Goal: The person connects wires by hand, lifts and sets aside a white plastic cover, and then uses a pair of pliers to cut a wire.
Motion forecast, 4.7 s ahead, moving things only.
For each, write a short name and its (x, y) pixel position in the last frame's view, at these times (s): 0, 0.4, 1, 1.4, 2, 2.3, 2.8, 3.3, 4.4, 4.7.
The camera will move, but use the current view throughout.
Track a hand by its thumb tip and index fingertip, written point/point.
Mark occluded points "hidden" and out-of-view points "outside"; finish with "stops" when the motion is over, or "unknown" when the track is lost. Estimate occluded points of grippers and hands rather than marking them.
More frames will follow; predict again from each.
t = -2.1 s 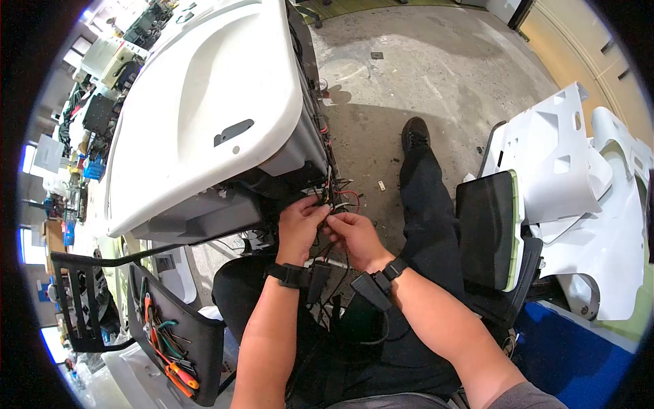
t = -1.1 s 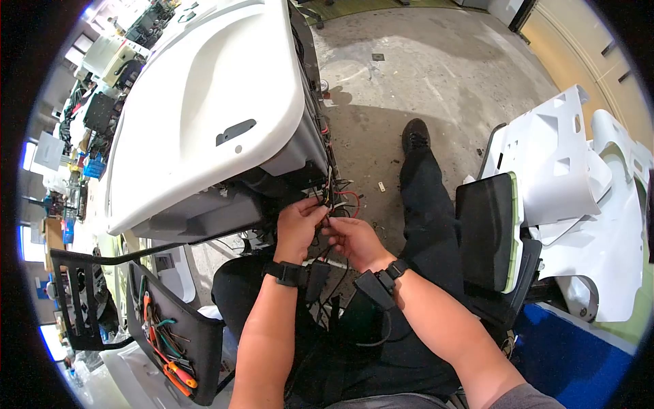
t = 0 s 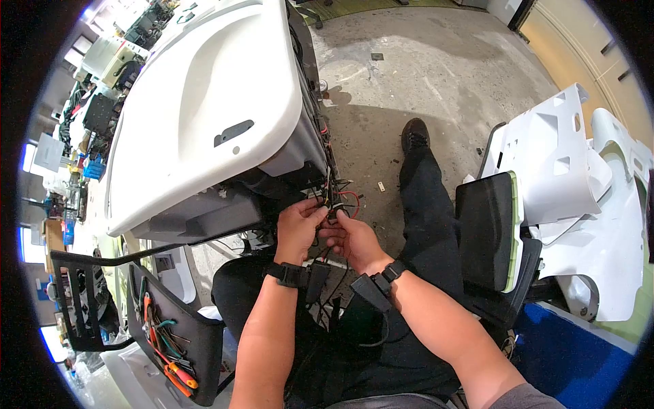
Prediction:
left hand: (324, 209)/(319, 201) (328, 208)/(319, 200) (327, 210)/(319, 202) (326, 210)/(321, 201) (328, 208)/(321, 200) (327, 208)/(318, 201) (323, 208)/(317, 199) (319, 205)/(315, 197) (312, 184)/(312, 186) (311, 188)/(308, 189)
right hand: (339, 214)/(326, 223) (330, 220)/(325, 226) (333, 218)/(329, 224) (340, 213)/(332, 219) (329, 224)/(325, 226) (328, 222)/(324, 226) (337, 216)/(326, 224) (330, 221)/(324, 224) (326, 223)/(321, 226) (327, 225)/(323, 228)

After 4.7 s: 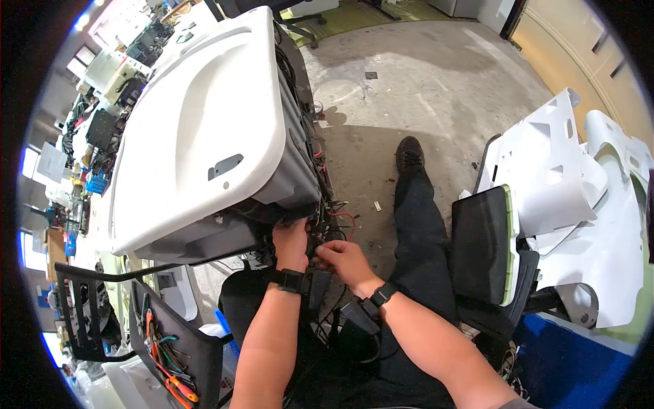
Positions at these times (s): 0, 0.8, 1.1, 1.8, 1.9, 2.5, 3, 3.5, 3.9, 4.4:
thin black hex key: (318, 241) (328, 246) (339, 229) (349, 227) (346, 232) (339, 225) (336, 234) (335, 259) (277, 329) (285, 267)
left hand: (304, 212)/(301, 213) (302, 215)/(300, 212) (301, 215)/(301, 210) (292, 241)/(300, 228) (271, 246)/(282, 225) (137, 401)/(133, 395) (232, 375)/(232, 373) (231, 376)/(234, 370) (202, 342)/(206, 321) (250, 254)/(274, 249)
right hand: (320, 248)/(316, 251) (330, 252)/(331, 255) (344, 248)/(345, 246) (356, 238)/(356, 241) (349, 242)/(351, 247) (349, 244)/(350, 248) (346, 251)/(347, 254) (342, 275)/(344, 275) (285, 325)/(286, 323) (308, 270)/(308, 262)

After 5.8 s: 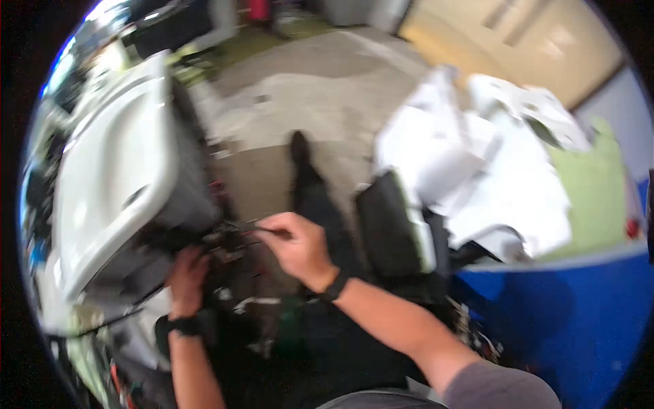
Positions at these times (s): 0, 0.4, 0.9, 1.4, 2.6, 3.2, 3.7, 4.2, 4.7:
thin black hex key: hidden hidden hidden hidden (218, 289) (230, 212) (240, 242) (249, 223) (245, 226)
small flat black plate: (261, 230) (382, 218) (466, 271) hidden hidden hidden hidden hidden hidden
left hand: (204, 262)/(202, 253) (194, 240)/(205, 235) (194, 239)/(203, 235) (215, 251)/(214, 243) (202, 266)/(217, 267) (183, 271)/(186, 265) (198, 263)/(201, 257) (203, 259)/(203, 251) (180, 237)/(178, 240)
right hand: (268, 233)/(272, 229) (397, 232)/(392, 230) (467, 280)/(469, 280) (450, 275)/(451, 271) (222, 289)/(223, 285) (236, 232)/(238, 236) (251, 251)/(257, 248) (263, 226)/(271, 227) (261, 230)/(264, 229)

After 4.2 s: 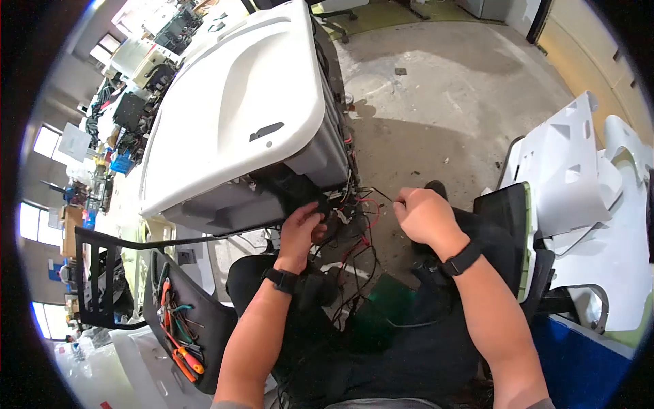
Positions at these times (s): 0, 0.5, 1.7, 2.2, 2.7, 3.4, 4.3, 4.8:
thin black hex key: (384, 195) (379, 197) (367, 201) (365, 204) (366, 206) (351, 220) hidden hidden
left hand: (318, 216)/(319, 207) (301, 187)/(297, 189) (268, 204)/(266, 180) (282, 197)/(273, 179) (286, 198)/(271, 179) (332, 212)/(337, 207) (134, 217)/(125, 200) (136, 196)/(137, 187)
right hand: (400, 204)/(406, 208) (397, 207)/(399, 207) (384, 210)/(385, 207) (382, 212)/(386, 210) (381, 212)/(385, 211) (358, 229)/(363, 226) (480, 145)/(461, 147) (530, 194)/(515, 191)

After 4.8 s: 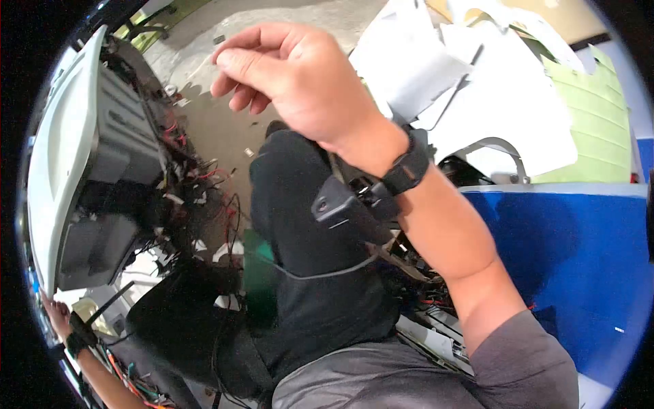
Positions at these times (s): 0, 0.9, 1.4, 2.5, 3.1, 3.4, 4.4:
white plastic cover with grey tank: (72, 164) (68, 158) (68, 171) (60, 170) (63, 165) (66, 158) (70, 150)
left hand: (47, 293)/(44, 285) (43, 288)/(50, 291) (44, 288)/(50, 291) (40, 277)/(48, 282) (41, 278)/(49, 280) (44, 277)/(50, 277) (49, 276)/(58, 275)
right hand: (228, 57)/(222, 69) (78, 137)/(86, 112) (80, 133)/(89, 110) (74, 124)/(90, 114) (77, 118)/(95, 104) (90, 93)/(107, 89) (140, 28)/(144, 29)

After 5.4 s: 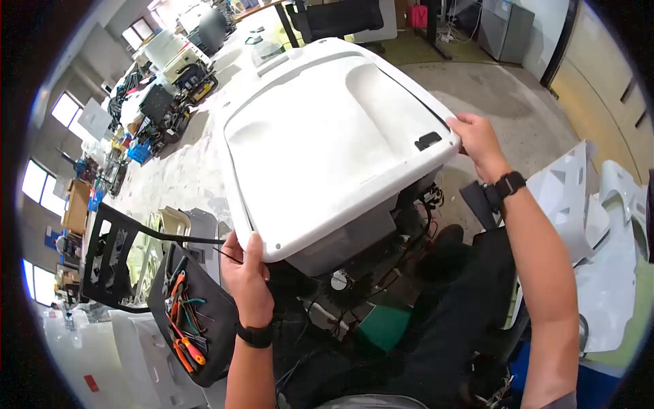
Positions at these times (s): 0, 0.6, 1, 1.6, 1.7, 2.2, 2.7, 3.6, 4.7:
white plastic cover with grey tank: (325, 148) (322, 142) (324, 134) (326, 136) (326, 135) (318, 150) (314, 143) (292, 149) (292, 150)
thin black hex key: (229, 256) (230, 261) (228, 261) (219, 256) (221, 258) (238, 279) (227, 267) (221, 285) (219, 277)
left hand: (252, 236)/(242, 229) (255, 244)/(246, 237) (254, 244)/(242, 236) (240, 241)/(232, 233) (242, 244)/(231, 236) (276, 265)/(228, 244) (260, 256)/(217, 234) (253, 278)/(215, 245) (233, 261)/(226, 244)
right hand: (447, 121)/(446, 119) (453, 124)/(454, 122) (454, 127)/(455, 127) (452, 133)/(453, 132) (452, 133)/(452, 132) (451, 132)/(452, 130) (447, 137)/(450, 134) (450, 138)/(453, 135) (446, 136)/(450, 142)

